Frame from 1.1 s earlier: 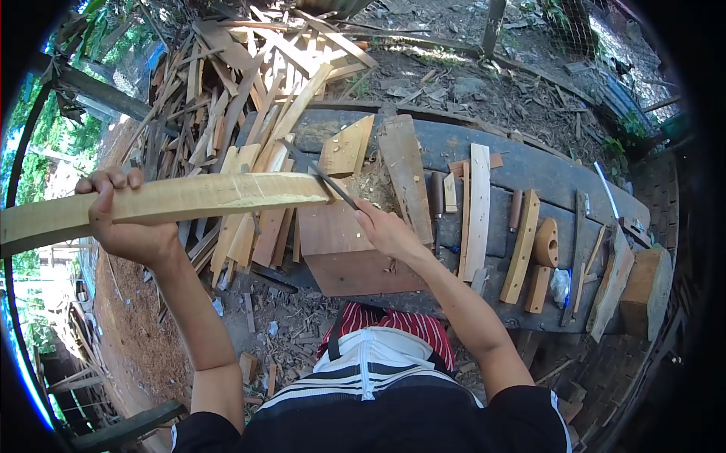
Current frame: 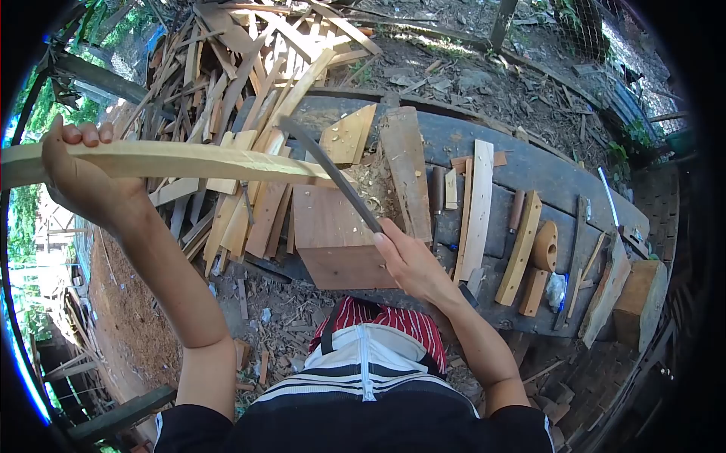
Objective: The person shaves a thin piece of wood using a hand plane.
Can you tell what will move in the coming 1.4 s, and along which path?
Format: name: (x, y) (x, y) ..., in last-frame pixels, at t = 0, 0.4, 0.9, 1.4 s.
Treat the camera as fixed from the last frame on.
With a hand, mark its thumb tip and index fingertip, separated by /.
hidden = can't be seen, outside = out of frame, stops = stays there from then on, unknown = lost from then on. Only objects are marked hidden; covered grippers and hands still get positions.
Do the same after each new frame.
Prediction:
long curved pale wooden piece: (176, 160) (172, 153) (176, 124) (215, 103)
long dark machete blade: (337, 178) (322, 179) (354, 184) (341, 169)
left hand: (60, 119)/(64, 141) (67, 102)/(66, 125) (86, 65)/(81, 91) (104, 14)/(80, 37)
right hand: (380, 239)/(377, 228) (366, 239)/(374, 233) (387, 236)/(394, 235) (378, 227)/(380, 222)

